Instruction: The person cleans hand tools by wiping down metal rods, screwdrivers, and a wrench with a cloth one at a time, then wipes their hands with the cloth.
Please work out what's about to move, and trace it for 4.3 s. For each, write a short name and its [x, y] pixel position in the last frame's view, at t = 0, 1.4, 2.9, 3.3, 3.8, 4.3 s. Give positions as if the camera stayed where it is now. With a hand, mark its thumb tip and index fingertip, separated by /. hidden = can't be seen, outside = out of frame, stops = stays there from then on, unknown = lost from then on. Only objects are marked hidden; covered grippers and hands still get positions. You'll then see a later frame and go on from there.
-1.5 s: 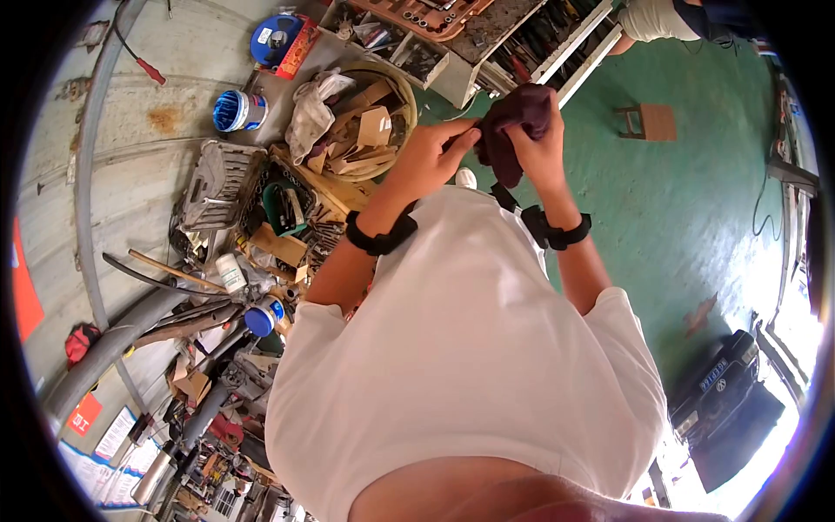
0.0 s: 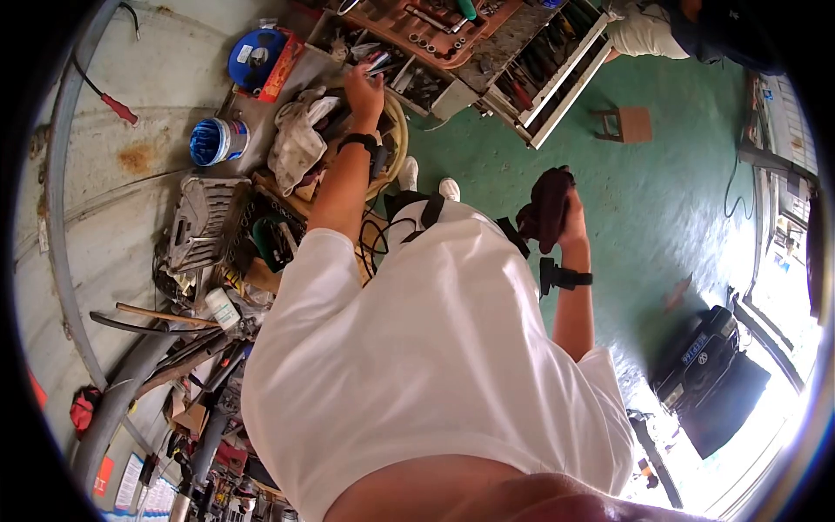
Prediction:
dark maroon cloth: [547, 206] [547, 186] [556, 198] [549, 221] [518, 213] [547, 188]
silver wrench: [374, 65] [370, 67] [501, 193] [502, 207] [510, 173] [448, 129]
left hand: [380, 73]/[367, 65] [350, 80]/[347, 75] [490, 212]/[491, 199] [469, 226]/[478, 211] [514, 198]/[519, 175] [443, 158]/[453, 178]
right hand: [568, 185]/[546, 178] [581, 166]/[551, 158] [561, 197]/[563, 173] [554, 224]/[544, 206] [523, 223]/[520, 201] [548, 185]/[544, 167]

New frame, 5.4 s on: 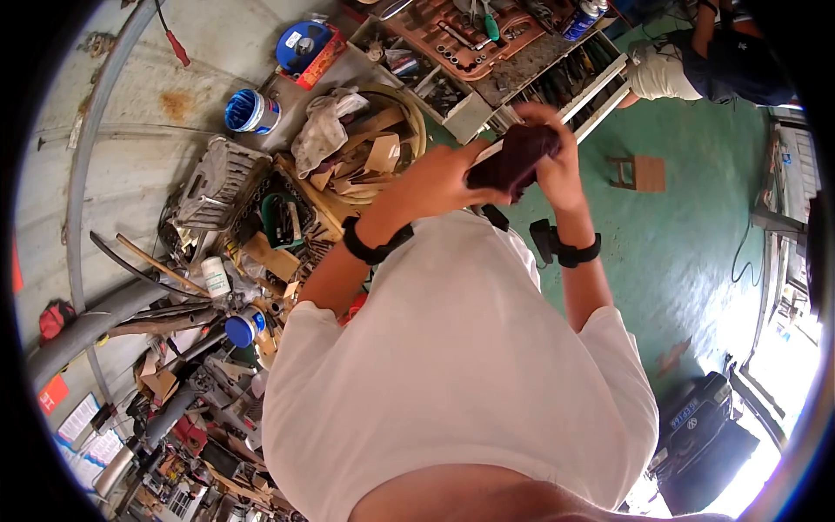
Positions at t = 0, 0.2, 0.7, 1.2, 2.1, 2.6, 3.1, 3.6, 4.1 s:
dark maroon cloth: [517, 159] [513, 141] [478, 125] [449, 113] [525, 166] [555, 176] [569, 230] [568, 197] [569, 194]
silver wrench: [487, 154] [479, 140] [484, 167] [454, 119] [498, 163] [526, 182] [557, 216] [540, 210] [482, 178]
left hand: [505, 201]/[493, 151] [499, 167]/[470, 155] [467, 194]/[466, 180] [442, 134]/[425, 129] [498, 172]/[491, 160] [514, 197]/[508, 183] [542, 221]/[545, 208] [537, 216]/[529, 220] [475, 182]/[476, 180]
right hand: [515, 151]/[505, 130] [525, 128]/[534, 88] [419, 181]/[403, 158] [477, 160]/[483, 144] [527, 144]/[524, 129] [547, 162]/[564, 148] [602, 214]/[591, 182] [561, 209]/[576, 176] [578, 189]/[588, 167]

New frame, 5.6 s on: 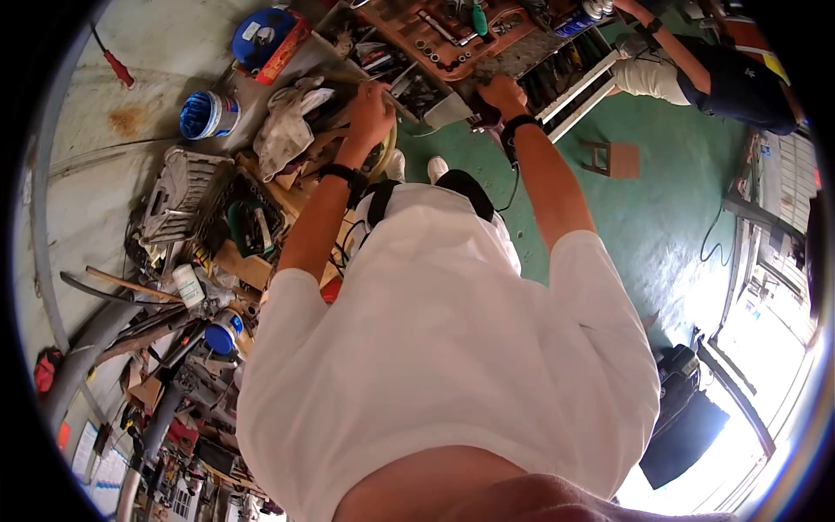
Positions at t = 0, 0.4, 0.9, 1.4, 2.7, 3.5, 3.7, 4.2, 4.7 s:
dark maroon cloth: [485, 110] [484, 101] [460, 136] [456, 130] [491, 102] [516, 144] [524, 166] [534, 197] [534, 194]
left hand: [389, 106]/[386, 88] [419, 126]/[418, 111] [452, 116]/[446, 124] [443, 126]/[442, 127] [424, 114]/[422, 114] [463, 102]/[453, 95] [475, 95]/[467, 88] [476, 95]/[471, 93] [478, 94]/[473, 93]
right hand: [475, 85]/[494, 85] [477, 90]/[492, 89] [455, 132]/[467, 124] [449, 139]/[459, 125] [485, 109]/[492, 88] [517, 155]/[518, 143] [531, 170]/[532, 158] [539, 195]/[542, 182] [537, 187]/[541, 179]

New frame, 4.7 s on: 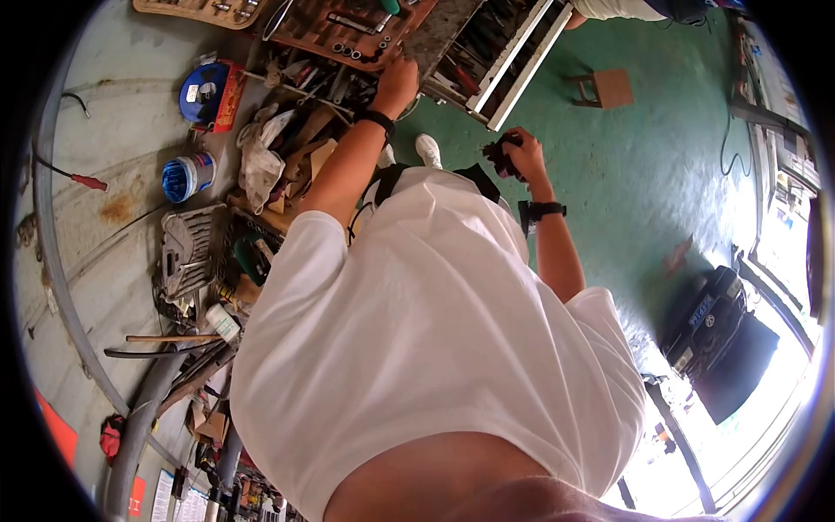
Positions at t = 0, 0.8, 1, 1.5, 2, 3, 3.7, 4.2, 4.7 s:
dark maroon cloth: [504, 154] [478, 107] [491, 117] [517, 177] [487, 218] [401, 253] [452, 221] [425, 228] [417, 205]
long red-handled screwdriver: hidden [457, 71] [462, 79] [487, 126] [471, 145] [417, 222] [461, 229] [443, 229] [401, 232]
left hand: [413, 72]/[409, 73] [388, 159]/[387, 153] [402, 161]/[403, 153] [457, 163]/[453, 159] [478, 171]/[476, 168] [388, 257]/[382, 258] [429, 237]/[419, 228] [419, 233]/[408, 195] [389, 261]/[368, 235]
right hand: [504, 146]/[508, 135] [461, 83]/[471, 76] [469, 91]/[478, 92] [492, 154]/[495, 154] [471, 194]/[471, 181] [405, 274]/[377, 258] [465, 237]/[440, 205] [433, 254]/[403, 199] [433, 228]/[409, 185]

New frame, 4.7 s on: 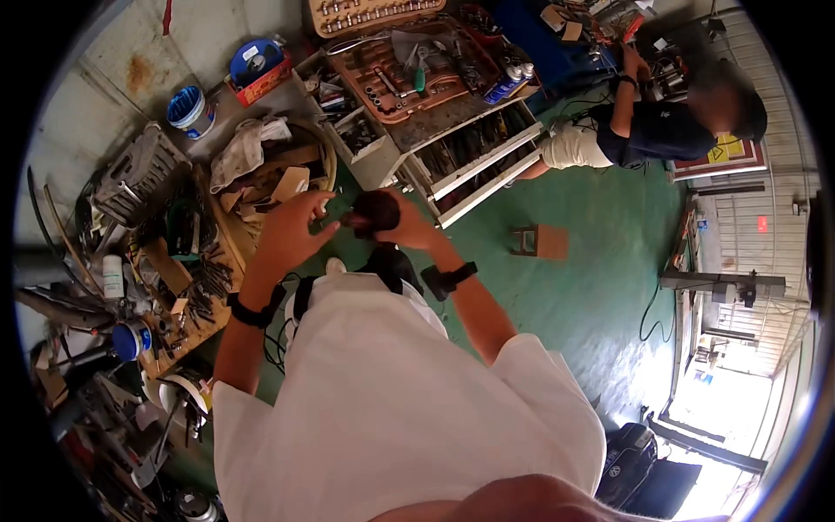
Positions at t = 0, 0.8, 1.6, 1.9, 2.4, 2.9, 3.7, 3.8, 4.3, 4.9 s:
dark maroon cloth: [373, 213] [429, 198] [470, 212] [370, 227] [384, 251] [377, 268] [388, 268] [397, 271] [434, 309] [482, 375]
long red-handled screwdriver: [352, 219] [402, 207] [356, 224] [313, 246] [319, 267] [317, 268] [333, 261] [334, 259] [372, 276] [410, 334]
left hand: [333, 230]/[331, 194] [401, 232]/[399, 184] [332, 217]/[318, 229] [354, 247]/[324, 242] [348, 274]/[320, 273] [355, 276]/[329, 275] [345, 270]/[325, 264] [342, 269]/[319, 264] [386, 292]/[366, 279] [419, 344]/[414, 333]
right hand: [377, 239]/[374, 193] [429, 223]/[453, 175] [486, 235]/[482, 173] [375, 252]/[377, 209] [408, 271]/[394, 232] [382, 285]/[377, 254] [391, 289]/[375, 246] [407, 287]/[386, 250] [439, 322]/[417, 282] [494, 358]/[442, 356]

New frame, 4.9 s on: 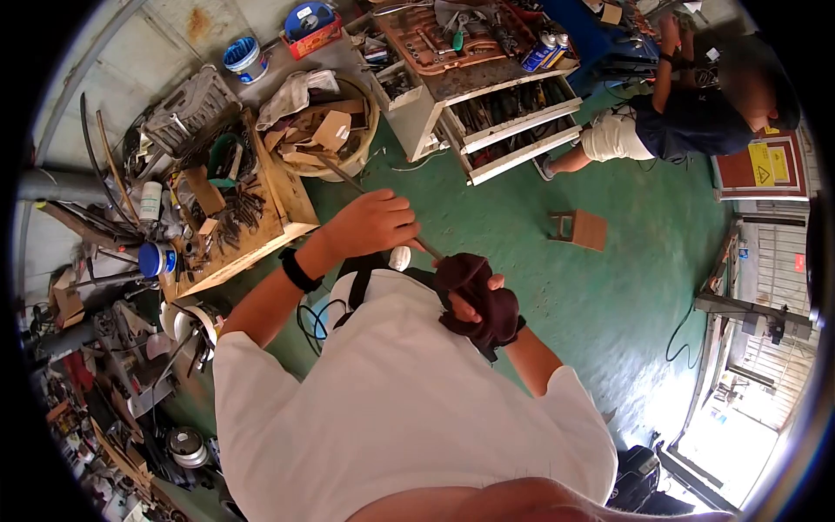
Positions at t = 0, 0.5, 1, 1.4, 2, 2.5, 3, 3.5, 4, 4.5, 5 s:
dark maroon cloth: [479, 300] [486, 295] [426, 252] [401, 191] [347, 199] [424, 251] [391, 195] [385, 187] [400, 199] [408, 246] [349, 222]
long red-handled screwdriver: [407, 235] [421, 224] [371, 200] [347, 178] [306, 177] [309, 128] [353, 168] [353, 160] [320, 167] [302, 156] [304, 190]
left hand: [413, 246]/[408, 230] [430, 247]/[415, 227] [394, 225]/[370, 208] [379, 199]/[360, 190] [331, 190]/[317, 178] [295, 136]/[283, 135] [342, 162]/[330, 181] [343, 161]/[333, 174] [314, 170]/[303, 160] [291, 157]/[280, 145] [303, 198]/[296, 180]
right hand: [493, 281]/[439, 272] [489, 317]/[473, 262] [431, 271]/[445, 232] [401, 220]/[408, 180] [352, 214]/[359, 177] [413, 267]/[438, 238] [380, 192]/[432, 167] [365, 177]/[424, 164] [374, 220]/[381, 188] [397, 265]/[408, 235] [342, 262]/[370, 226]

